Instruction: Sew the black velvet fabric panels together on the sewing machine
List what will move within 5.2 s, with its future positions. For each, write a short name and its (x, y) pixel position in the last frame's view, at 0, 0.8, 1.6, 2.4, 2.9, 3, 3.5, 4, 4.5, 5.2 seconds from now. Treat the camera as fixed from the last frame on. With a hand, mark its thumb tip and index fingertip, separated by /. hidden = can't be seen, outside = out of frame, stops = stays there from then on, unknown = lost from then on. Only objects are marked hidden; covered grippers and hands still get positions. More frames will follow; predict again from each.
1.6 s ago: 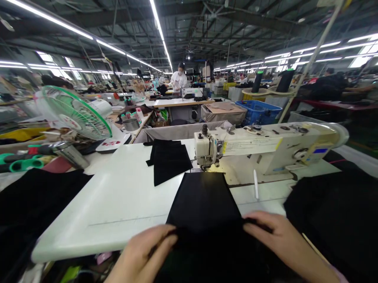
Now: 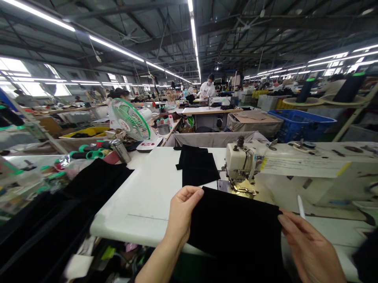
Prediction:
black velvet fabric panel: (235, 232) (233, 226) (218, 234) (217, 220) (217, 207) (218, 207) (218, 207) (218, 208) (217, 209) (213, 187)
left hand: (206, 191)/(202, 193) (203, 189)/(191, 188) (227, 191)/(228, 191) (233, 197)/(233, 195) (244, 242)/(249, 245) (246, 244)/(250, 245) (247, 247)/(249, 247) (248, 250)/(250, 247) (245, 253)/(253, 251) (239, 218)/(240, 220)
right hand: (282, 219)/(282, 213) (276, 211)/(279, 214) (264, 271)/(251, 261) (254, 245)/(247, 248) (263, 253)/(257, 251) (260, 258)/(253, 253) (256, 256)/(249, 251) (256, 258)/(249, 252) (259, 257)/(249, 245) (245, 217)/(242, 218)

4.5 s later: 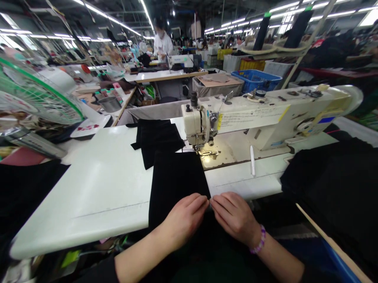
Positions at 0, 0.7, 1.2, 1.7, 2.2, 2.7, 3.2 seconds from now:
black velvet fabric panel: (177, 182) (173, 162) (170, 151) stops
left hand: (205, 210)/(213, 205) (200, 182)/(202, 183) (195, 164)/(199, 167) (196, 164)/(196, 167) (197, 164)/(198, 166) (198, 164)/(199, 167) (196, 168)/(198, 170)
right hand: (216, 208)/(208, 202) (205, 180)/(203, 181) (204, 169)/(202, 170) (202, 171)/(199, 169) (202, 170)/(199, 168) (203, 170)/(200, 169) (203, 167)/(202, 169)

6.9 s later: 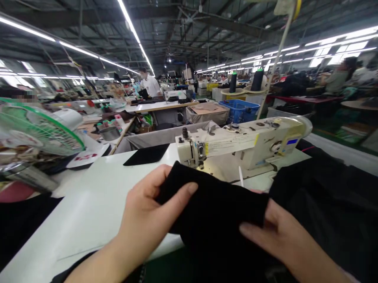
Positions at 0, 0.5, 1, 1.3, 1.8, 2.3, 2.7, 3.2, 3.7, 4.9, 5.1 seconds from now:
black velvet fabric panel: (216, 216) (191, 229) (179, 235) (189, 214) (183, 217) (168, 225) (168, 229) (167, 230) (166, 219) (169, 227) (172, 223)

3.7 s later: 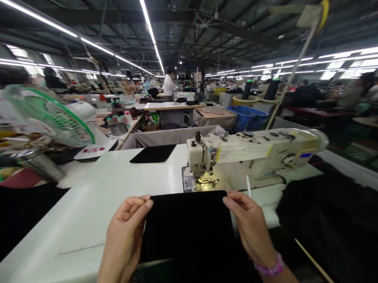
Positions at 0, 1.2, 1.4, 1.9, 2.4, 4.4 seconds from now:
black velvet fabric panel: (188, 228) (179, 233) (182, 230) (182, 219) (178, 200) (166, 166)
left hand: (156, 203)/(143, 205) (191, 186)/(191, 185) (192, 185)/(191, 184) (195, 179)/(192, 178) (199, 233)/(211, 228) (192, 193)/(195, 191)
right hand: (225, 198)/(226, 197) (215, 246)/(205, 249) (219, 243)/(207, 244) (217, 237)/(207, 237) (213, 223)/(202, 221) unknown

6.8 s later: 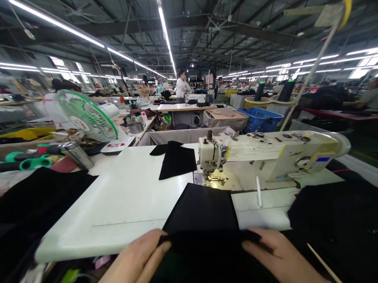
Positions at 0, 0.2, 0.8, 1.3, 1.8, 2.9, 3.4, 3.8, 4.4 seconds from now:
black velvet fabric panel: (204, 228) (204, 216) (205, 215) (209, 223) (196, 224) (201, 216) (212, 213) (189, 202) (194, 212)
left hand: (165, 247)/(170, 239) (182, 201)/(180, 210) (185, 200)/(189, 194) (186, 210)/(189, 209) (175, 200)/(176, 201) (172, 195)/(162, 201) (173, 194)/(160, 202) (172, 170)/(170, 170) (201, 179)/(200, 178)
right hand: (240, 239)/(233, 242) (230, 207)/(228, 210) (229, 201)/(230, 205) (244, 205)/(246, 200) (241, 203)/(242, 200) (236, 195)/(237, 192) (234, 190)/(235, 192) (221, 218)/(221, 214) (224, 234)/(215, 233)

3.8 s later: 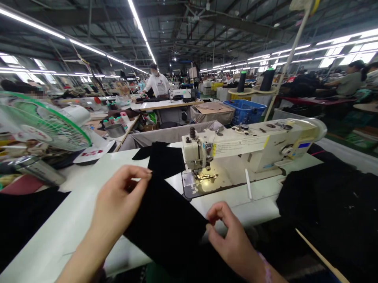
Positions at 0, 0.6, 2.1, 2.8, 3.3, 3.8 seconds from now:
black velvet fabric panel: (167, 222) (180, 225) (173, 176) (167, 167) (161, 159) (162, 162)
left hand: (151, 179)/(148, 180) (190, 181)/(189, 180) (194, 201)/(201, 200) (187, 178)/(189, 173) (166, 168)/(162, 164) (198, 199)/(200, 196)
right hand: (211, 224)/(211, 220) (217, 239)/(207, 240) (206, 199)/(200, 199) (222, 201)/(215, 196) unknown

